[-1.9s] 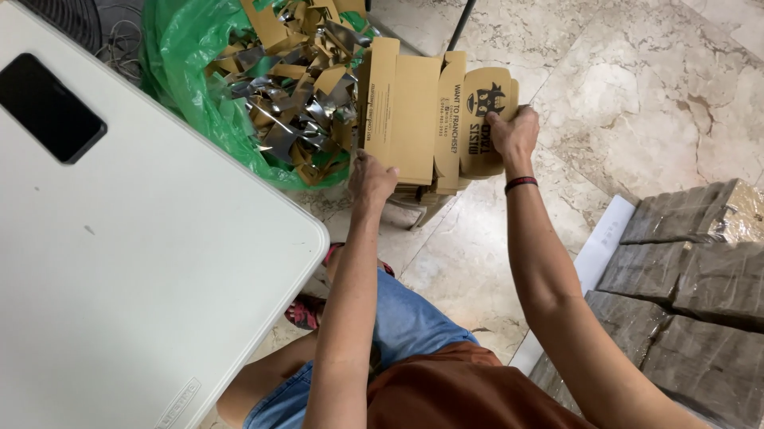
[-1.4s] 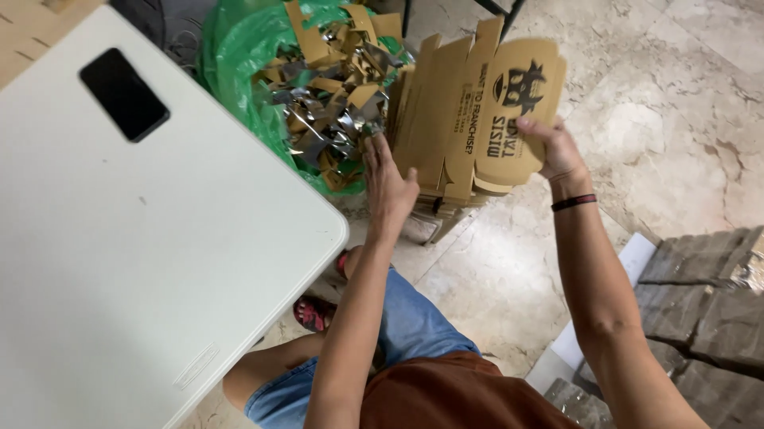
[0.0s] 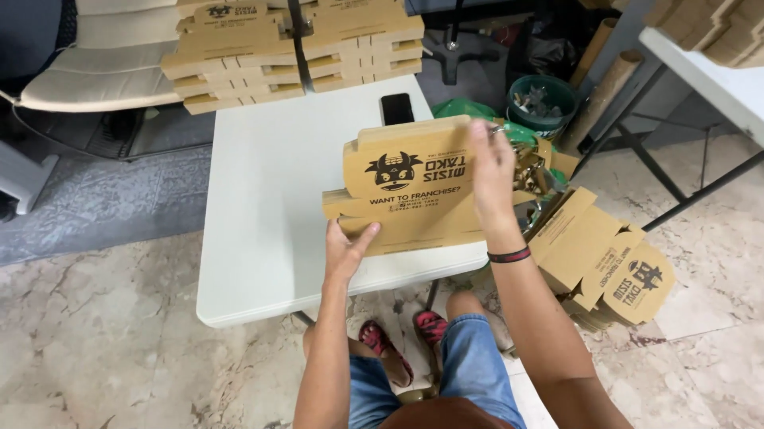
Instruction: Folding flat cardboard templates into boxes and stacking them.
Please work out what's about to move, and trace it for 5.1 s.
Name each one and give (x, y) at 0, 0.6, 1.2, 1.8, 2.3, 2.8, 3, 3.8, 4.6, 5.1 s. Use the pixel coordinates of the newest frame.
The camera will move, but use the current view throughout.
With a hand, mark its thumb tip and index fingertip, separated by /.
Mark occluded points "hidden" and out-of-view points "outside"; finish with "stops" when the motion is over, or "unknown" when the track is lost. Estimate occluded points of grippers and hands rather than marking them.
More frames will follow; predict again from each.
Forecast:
bundle of flat brown cardboard box templates: (415, 193) (419, 198) (415, 213) (387, 307) (377, 391) (379, 400) (386, 414) (368, 406) (381, 402) (384, 406)
left hand: (381, 231)/(359, 216) (378, 231)/(366, 221) (373, 231)/(368, 217) (359, 314)/(337, 305) (333, 377)/(324, 352) (317, 398)/(316, 381) (290, 383)/(278, 366) (350, 330)/(351, 330) (334, 347)/(330, 384) (315, 353)/(315, 393)
right hand: (479, 122)/(471, 124) (474, 97)/(439, 71) (399, 207)/(426, 183) (461, 301)/(502, 309) (440, 347)/(467, 305) (384, 347)/(417, 344) (388, 363)/(425, 359) (372, 381)/(399, 371) (401, 371)/(413, 346) (463, 415)/(437, 379)

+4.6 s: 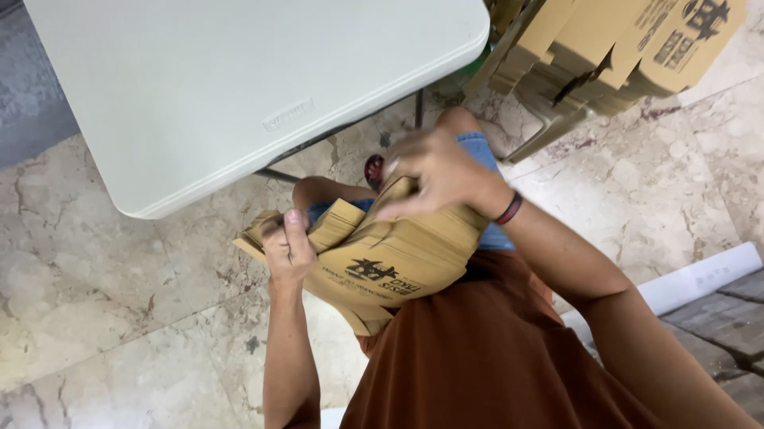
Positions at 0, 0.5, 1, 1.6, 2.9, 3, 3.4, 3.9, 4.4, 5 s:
bundle of flat brown cardboard box templates: (364, 256) (367, 261) (369, 273) (372, 261) (368, 261) stops
left hand: (293, 211)/(303, 249) (272, 224)/(289, 262) (265, 250)/(291, 280) (271, 249)/(291, 282) stops
right hand: (380, 219)/(390, 188) (460, 252)/(425, 219) (451, 261)/(423, 253) (438, 212)/(406, 181) (428, 222)/(408, 222) (435, 231)/(411, 230) (445, 263)/(412, 234) (446, 258)/(414, 230) (438, 241)/(413, 234) (442, 263)/(409, 234)

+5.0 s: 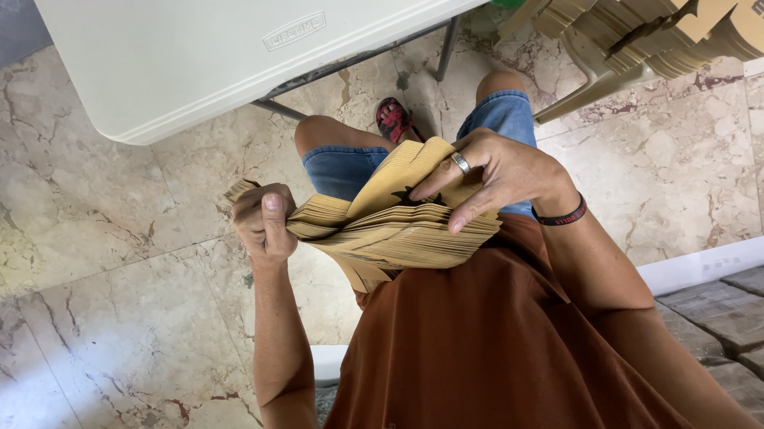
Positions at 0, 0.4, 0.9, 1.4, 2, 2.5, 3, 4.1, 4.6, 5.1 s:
left hand: (269, 194)/(287, 230) (269, 196)/(286, 231) (269, 196)/(287, 230) (270, 201)/(287, 235) (271, 201)/(287, 236) (278, 199)/(277, 233) (277, 202)/(279, 235) (278, 202)/(284, 235) (277, 203)/(279, 235) (279, 210)/(280, 240)
right hand: (456, 232)/(424, 197) (450, 226)/(418, 195) (452, 253)/(417, 203) (449, 245)/(421, 205) (447, 233)/(420, 201) (440, 210)/(402, 181) (439, 248)/(406, 184) (425, 195)/(414, 162) (433, 261)/(392, 194) (437, 248)/(397, 195)

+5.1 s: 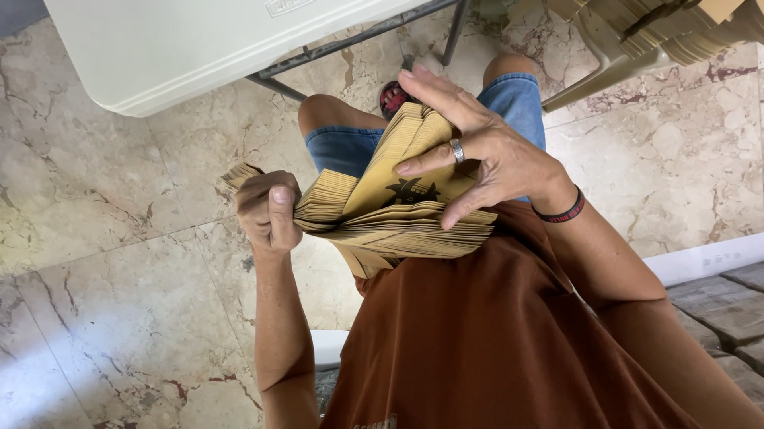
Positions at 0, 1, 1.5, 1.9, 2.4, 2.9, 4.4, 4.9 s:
bundle of flat brown cardboard box templates: (370, 205) (367, 208) (360, 209) (358, 201) (344, 204) (342, 207) (352, 211) (354, 210)
left hand: (280, 184)/(280, 217) (281, 177)/(280, 213) (283, 171)/(278, 208) (284, 160)/(283, 205) (283, 159)/(288, 202) (266, 175)/(269, 215) (272, 173)/(279, 213) (272, 184)/(273, 222)
right hand: (442, 228)/(402, 172) (428, 238)/(392, 177) (431, 223)/(393, 169) (417, 160)/(387, 164) (416, 228)/(382, 164) (405, 226)/(372, 171) (413, 202)/(369, 178) (404, 236)/(370, 183)

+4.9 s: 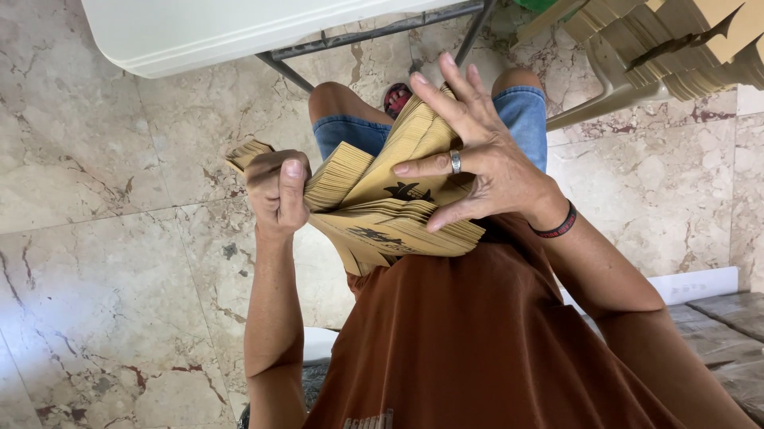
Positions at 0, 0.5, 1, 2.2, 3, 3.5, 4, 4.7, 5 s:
left hand: (295, 159)/(287, 200) (294, 159)/(285, 197) (296, 160)/(288, 198) (297, 164)/(291, 200) (300, 162)/(291, 199) (301, 167)/(292, 201) (302, 168)/(293, 200) (305, 168)/(296, 201) (306, 176)/(297, 207)
right hand: (422, 227)/(394, 170) (426, 223)/(397, 171) (428, 224)/(399, 172) (417, 190)/(406, 161) (414, 236)/(387, 178) (423, 231)/(389, 183) (416, 219)/(393, 183) (415, 251)/(389, 186) (422, 248)/(392, 190)

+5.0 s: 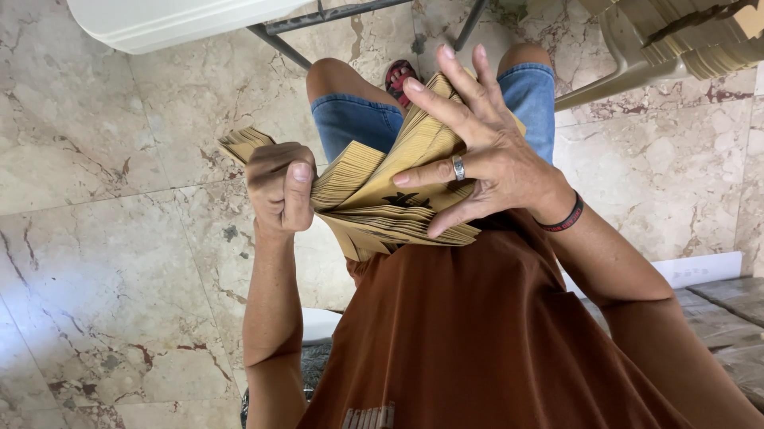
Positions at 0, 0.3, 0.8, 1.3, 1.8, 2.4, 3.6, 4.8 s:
left hand: (300, 161)/(291, 194) (302, 163)/(294, 195) (302, 161)/(291, 195) (304, 155)/(292, 190) (307, 159)/(294, 191) (308, 158)/(295, 190) (310, 148)/(298, 185) (307, 135)/(294, 174)
right hand: (422, 237)/(391, 176) (423, 232)/(392, 179) (409, 193)/(392, 177) (427, 259)/(380, 186) (420, 242)/(387, 189) (422, 233)/(387, 189) (421, 239)/(391, 182) (409, 189)/(397, 172)

